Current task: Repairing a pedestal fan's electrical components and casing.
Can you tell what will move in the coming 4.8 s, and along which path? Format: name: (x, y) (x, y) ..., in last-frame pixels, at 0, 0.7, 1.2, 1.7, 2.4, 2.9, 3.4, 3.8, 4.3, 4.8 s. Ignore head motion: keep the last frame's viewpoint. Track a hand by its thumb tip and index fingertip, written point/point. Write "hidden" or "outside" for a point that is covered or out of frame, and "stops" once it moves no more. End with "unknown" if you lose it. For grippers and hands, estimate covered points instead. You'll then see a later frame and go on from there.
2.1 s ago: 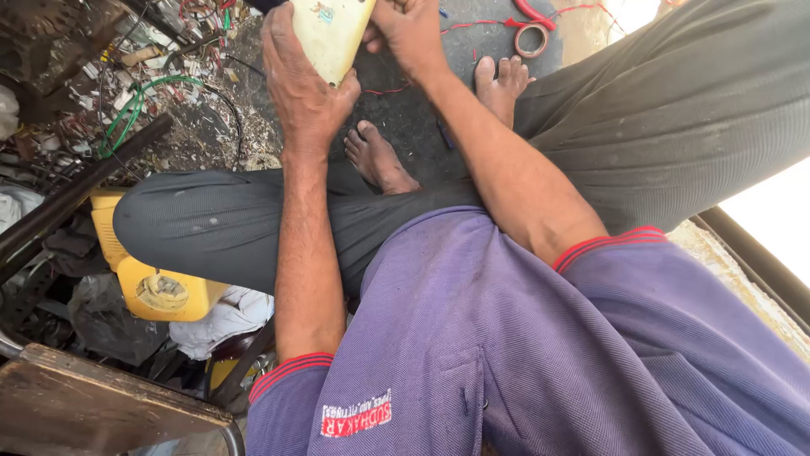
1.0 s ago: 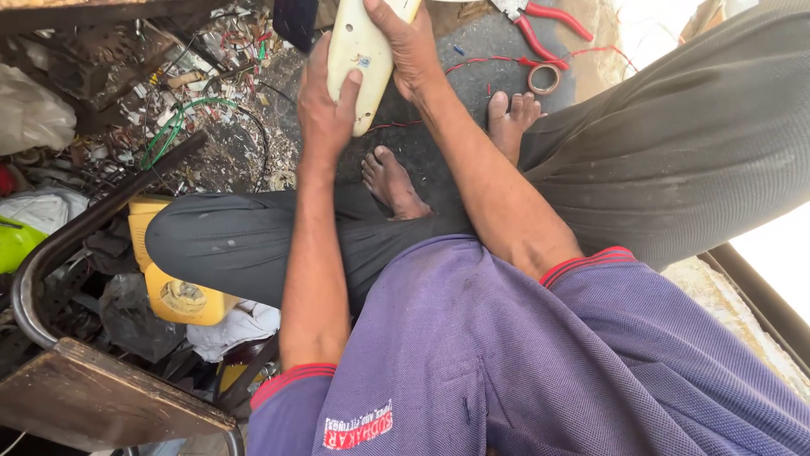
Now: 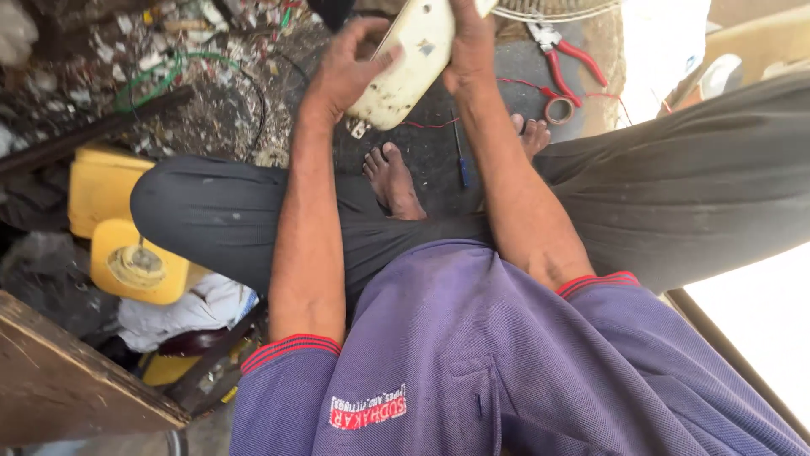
cream fan with plastic casing and wire grille: (418, 53) (411, 43) (410, 40) (398, 37) (390, 47) (384, 31) (392, 26) (391, 27) outside outside
blue-handled screwdriver: (462, 158) (462, 158) (462, 158) (462, 158) (401, 139) (329, 117) (353, 42) (362, 30) (388, 3) outside
left hand: (400, 53)/(386, 23) (404, 80)/(377, 38) (392, 64)/(357, 20) (404, 74)/(368, 14) (451, 165)/(448, 164) (338, 140)/(330, 122) (358, 49)/(343, 33) (363, 48)/(349, 25) (391, 33)/(385, 13) (370, 23)/(374, 2)

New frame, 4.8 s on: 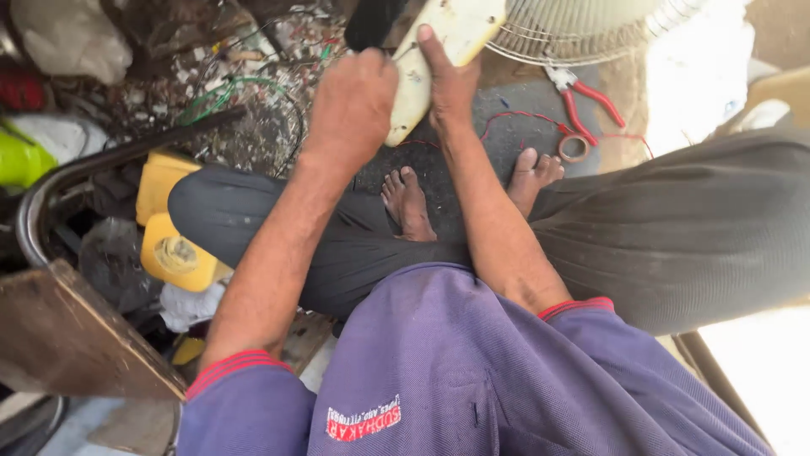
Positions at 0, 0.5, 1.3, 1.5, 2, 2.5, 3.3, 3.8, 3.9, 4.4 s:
cream fan with plastic casing and wire grille: (453, 32) (447, 36) (452, 31) (450, 36) (451, 33) (451, 27) (451, 28) (446, 29) (447, 26) (415, 26)
blue-handled screwdriver: (397, 57) (395, 64) (389, 69) (384, 71) (395, 61) (394, 56) (399, 51) (396, 49) (397, 47) outside
left hand: (383, 83)/(388, 65) (386, 86)/(383, 67) (389, 81)/(387, 76) (383, 77)/(382, 73) (391, 79)/(389, 78) (380, 42)/(379, 44) (379, 86)/(376, 81) (375, 80)/(375, 70) (375, 83)/(374, 73) outside
right hand: (423, 33)/(439, 20) (422, 35)/(440, 22) (426, 31)/(443, 17) (427, 32)/(446, 18) (426, 31)/(440, 19) (424, 33)/(441, 15) (426, 32)/(436, 17) (423, 29)/(429, 18) (423, 32)/(434, 17) outside

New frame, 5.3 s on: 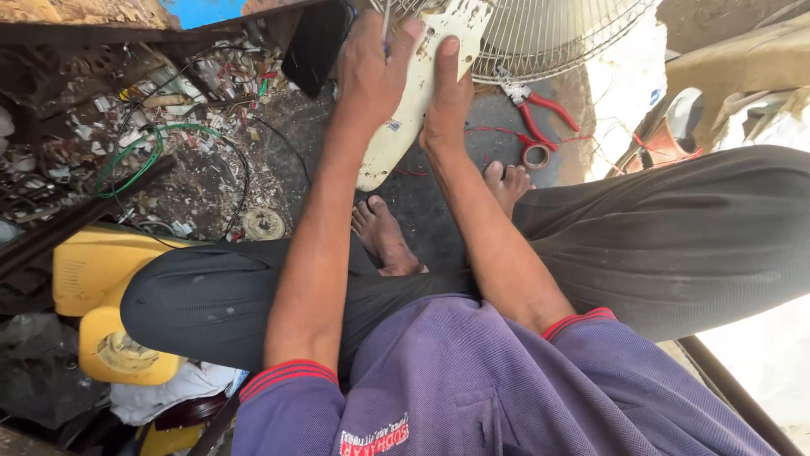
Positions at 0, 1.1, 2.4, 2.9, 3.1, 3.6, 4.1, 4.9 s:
cream fan with plastic casing and wire grille: (420, 76) (430, 61) (459, 12) outside outside (450, 58) (444, 95) (470, 63)
blue-handled screwdriver: (386, 38) (439, 73) hidden hidden hidden (393, 73) hidden hidden
left hand: (412, 32)/(389, 42) (431, 108)/(429, 73) (427, 61)/(413, 61) (457, 42)/(447, 32) (449, 21)/(436, 19) (389, 93)/(377, 76) (385, 88)/(388, 83) (440, 114)/(424, 90)
right hand: (455, 46)/(435, 29) (465, 42)/(443, 36) (444, 22)/(451, 13) (420, 15)/outside (421, 16)/outside (493, 23)/(466, 17) (468, 60)/(471, 47) (481, 30)/(470, 26)

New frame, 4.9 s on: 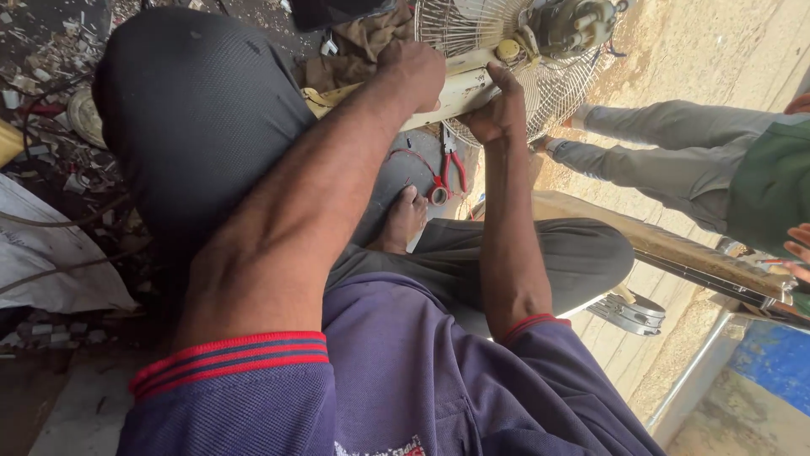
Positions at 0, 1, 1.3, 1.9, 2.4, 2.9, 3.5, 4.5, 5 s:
cream fan with plastic casing and wire grille: (461, 89) (476, 75) (443, 89) (471, 71) (421, 83) (452, 72) (459, 67) (432, 72) (425, 77)
blue-handled screwdriver: hidden hidden hidden hidden (478, 26) (482, 54) hidden (482, 39) (455, 55)
left hand: (431, 106)/(426, 79) (455, 68)/(445, 62) (475, 60)/(462, 60) (478, 78)/(485, 61) (472, 29)/(469, 20) (464, 68)/(456, 67) (469, 79)/(466, 71) (479, 38)/(476, 33) (459, 71)/(455, 58)
right hand: (496, 67)/(470, 65) (477, 71)/(467, 64) (470, 62)/(467, 58) (464, 59)/(466, 60) (463, 57)/(467, 56) (461, 63)/(468, 53) (462, 60)/(470, 52) (461, 59)/(474, 61) (454, 62)/(476, 66)

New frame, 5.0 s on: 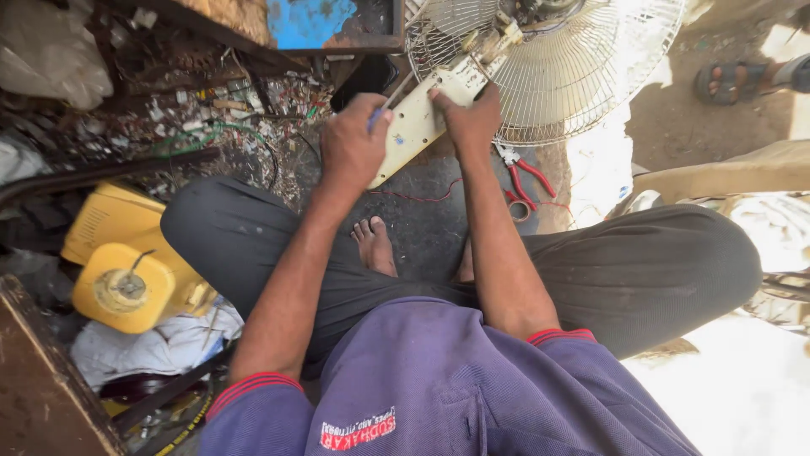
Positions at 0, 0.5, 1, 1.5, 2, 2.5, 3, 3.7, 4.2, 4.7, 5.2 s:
cream fan with plastic casing and wire grille: (418, 120) (437, 101) (446, 104) (439, 119) (421, 132) (443, 125) (447, 118) (449, 117) (450, 113) (447, 114) (445, 117)
blue-handled screwdriver: (385, 106) (416, 84) (420, 81) (420, 88) (392, 137) (366, 182) (315, 168) (356, 167) (358, 177) (372, 170) (381, 164)
left hand: (394, 115)/(389, 108) (419, 93)/(409, 88) (418, 88)/(411, 91) (412, 94)/(410, 99) unknown
right hand: (432, 97)/(466, 86) (458, 92)/(483, 91) (477, 92)/(484, 94) (477, 75)/(481, 80) (425, 112)/(437, 111) (395, 153)/(400, 147) (431, 134)/(404, 131) (411, 153)/(401, 148) (380, 155)/(391, 147) stops

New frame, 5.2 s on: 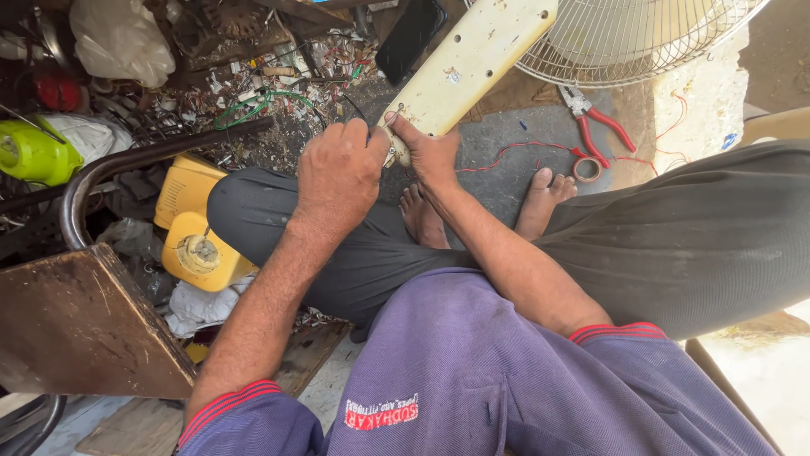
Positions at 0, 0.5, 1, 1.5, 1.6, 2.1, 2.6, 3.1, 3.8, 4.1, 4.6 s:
blue-handled screwdriver: (383, 128) (391, 120) hidden hidden hidden hidden hidden hidden hidden (384, 109) (380, 106)
left hand: (371, 155)/(374, 140) (373, 153)/(378, 136) (386, 138)/(386, 133) (390, 126)/(385, 118) (387, 126)/(380, 120) (382, 114)/(385, 103) (390, 118)/(397, 93) (398, 130)/(389, 109) (376, 133)/(371, 129) (369, 102)/(365, 101) (363, 122)/(352, 120)

